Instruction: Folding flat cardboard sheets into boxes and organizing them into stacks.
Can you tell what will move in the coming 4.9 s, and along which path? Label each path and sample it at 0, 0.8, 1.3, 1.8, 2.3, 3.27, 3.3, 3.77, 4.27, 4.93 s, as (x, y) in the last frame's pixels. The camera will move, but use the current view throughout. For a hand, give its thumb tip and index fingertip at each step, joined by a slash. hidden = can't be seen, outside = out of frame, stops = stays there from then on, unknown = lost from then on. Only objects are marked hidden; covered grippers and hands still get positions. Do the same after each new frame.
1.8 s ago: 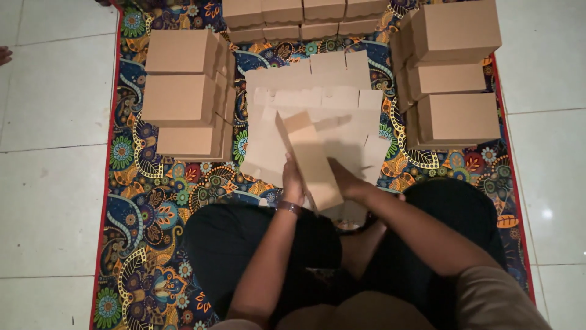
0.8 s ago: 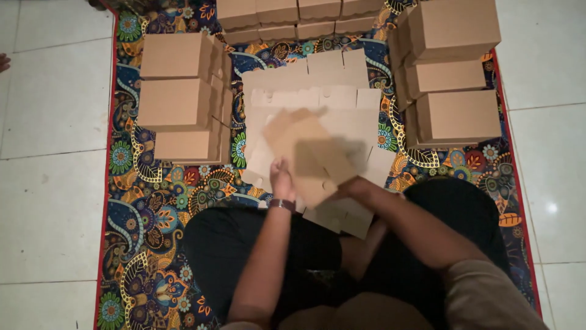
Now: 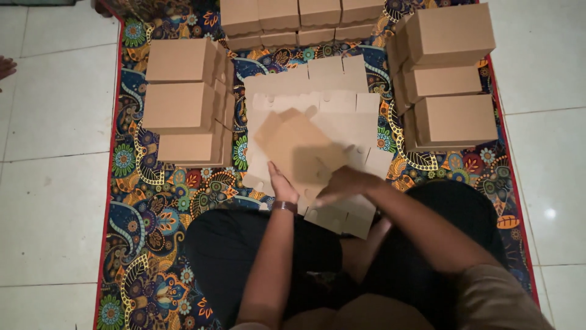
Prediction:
brown cardboard box blank: (300, 154) (289, 142) (307, 143) (297, 153) (301, 145) (337, 137) (336, 137) (334, 134) (333, 129) (316, 100)
left hand: (265, 154)/(271, 155) (258, 158)/(275, 148) (288, 157)/(275, 167) (259, 162)/(283, 150) (263, 159)/(275, 152) (271, 150)/(274, 149) (273, 150)/(273, 150) (279, 148)/(276, 149) (283, 140)/(282, 150) (334, 186)/(318, 157)
right hand: (319, 205)/(323, 197) (309, 186)/(302, 181) (324, 167)/(324, 145) (330, 155)/(330, 154) (332, 155)/(330, 149) (380, 130)/(386, 126) (380, 130)/(387, 124) (378, 132)/(379, 127) (378, 130)/(375, 126) (355, 151)/(341, 142)

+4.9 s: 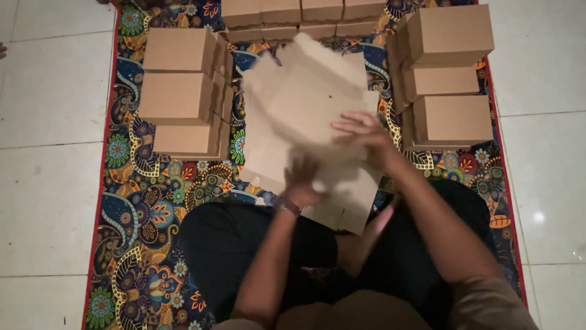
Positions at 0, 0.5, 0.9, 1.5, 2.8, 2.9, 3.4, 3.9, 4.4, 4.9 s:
brown cardboard box blank: (313, 99) (318, 128) (317, 127) (328, 134) (330, 133) (330, 133) (323, 136) (314, 124) (301, 130) (302, 131)
left hand: (328, 185)/(314, 157) (316, 161)/(299, 147) (268, 145)/(267, 148) (289, 165)/(287, 164) (308, 172)/(309, 177) (310, 172)/(309, 176) (311, 173)/(305, 168) (289, 163)/(283, 149) (312, 168)/(311, 170) (316, 173)/(318, 167)
right hand: (351, 151)/(337, 141) (349, 159)/(344, 148) (348, 159)/(343, 149) (306, 195)/(312, 192) (308, 174)/(311, 173) (310, 174)/(309, 173) (310, 174)/(306, 172) (352, 160)/(359, 153) (330, 168)/(337, 163) (325, 171)/(324, 172)

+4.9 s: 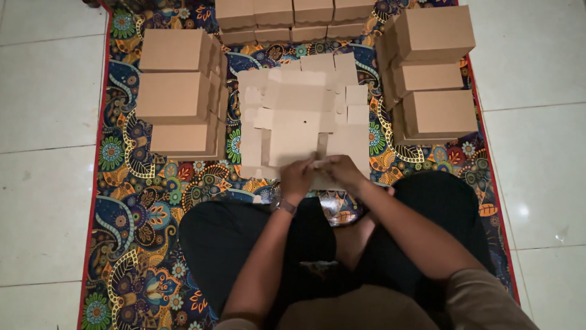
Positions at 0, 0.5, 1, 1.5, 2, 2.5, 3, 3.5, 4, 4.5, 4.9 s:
brown cardboard box blank: (298, 126) (299, 121) (299, 120) (304, 127) (304, 129) (318, 130) (328, 141) stops
left hand: (313, 167)/(314, 161) (313, 165)/(316, 157) (315, 164)/(317, 156) (286, 153)/(275, 141) (313, 160)/(308, 144) (314, 163)/(302, 147) (298, 154)/(297, 152) (292, 152)/(294, 152) (294, 154)/(296, 157) (295, 156)/(297, 158) (300, 155)/(297, 156)
right hand: (322, 165)/(320, 166) (321, 161)/(321, 164) (324, 159)/(322, 157) (325, 172)/(329, 166) (312, 126)/(323, 122) (322, 131)/(322, 129) (307, 155)/(304, 156) (304, 156)/(303, 157) (299, 153)/(303, 157) (298, 156)/(299, 160) (301, 154)/(300, 151)

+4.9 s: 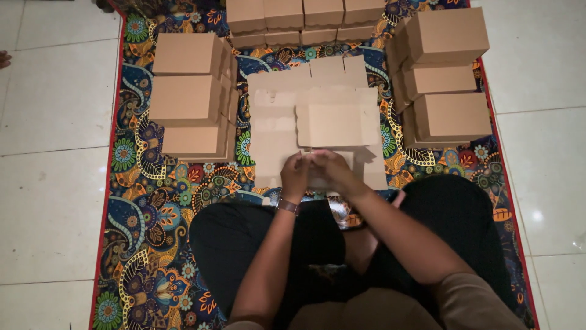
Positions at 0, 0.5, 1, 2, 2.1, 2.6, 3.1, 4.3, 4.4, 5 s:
brown cardboard box blank: (334, 143) (330, 147) (301, 136) (280, 152) (281, 151) (289, 152) stops
left hand: (311, 156)/(307, 158) (308, 159)/(309, 154) (285, 154)/(284, 148) (295, 147)/(293, 144) (294, 147)/(290, 141) (318, 159)/(320, 154) stops
right hand: (311, 156)/(311, 153) (312, 158)/(309, 157) (334, 144)/(342, 142) (318, 167)/(319, 166) (321, 161)/(321, 161) (326, 159)/(328, 160) stops

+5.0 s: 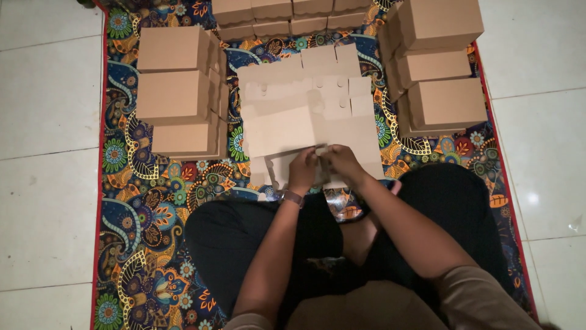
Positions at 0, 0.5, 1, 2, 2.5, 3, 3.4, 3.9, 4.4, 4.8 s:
brown cardboard box blank: (284, 147) (284, 147) (286, 147) (296, 152) (295, 142) (299, 143) (293, 151) (307, 149) (320, 155) (323, 154)
left hand: (314, 152)/(315, 149) (316, 155)/(316, 149) (315, 156)/(316, 149) (329, 168)/(329, 162) (322, 161)/(316, 154) (321, 159)/(314, 154) (277, 154)/(259, 147) (279, 143)/(275, 139) (292, 150)/(295, 139) (300, 145)/(304, 140)

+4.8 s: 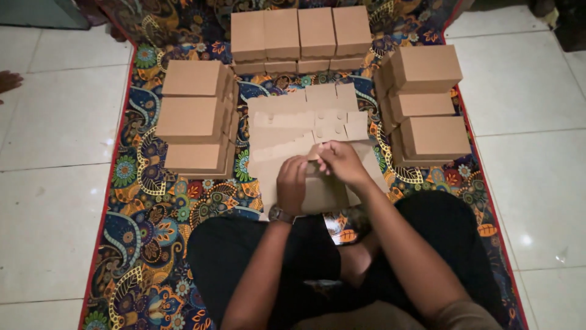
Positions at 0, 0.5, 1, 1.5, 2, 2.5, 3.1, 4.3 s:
brown cardboard box blank: (325, 172) (328, 176) (330, 175) (331, 176) (330, 175) (326, 178) (337, 179) (303, 169)
left hand: (304, 163)/(308, 159) (300, 158)/(303, 157) (308, 158)/(310, 159) (310, 159)/(312, 162) (314, 157)/(315, 160) (320, 161)/(312, 156) (315, 163)/(315, 151) (339, 156)/(328, 156)
right hand: (322, 151)/(320, 158) (322, 157)/(321, 157) (317, 160)/(314, 162) (315, 162)/(318, 165) (314, 161)/(317, 163) (318, 161)/(322, 153) (318, 161)/(318, 162) (339, 155)/(338, 151)

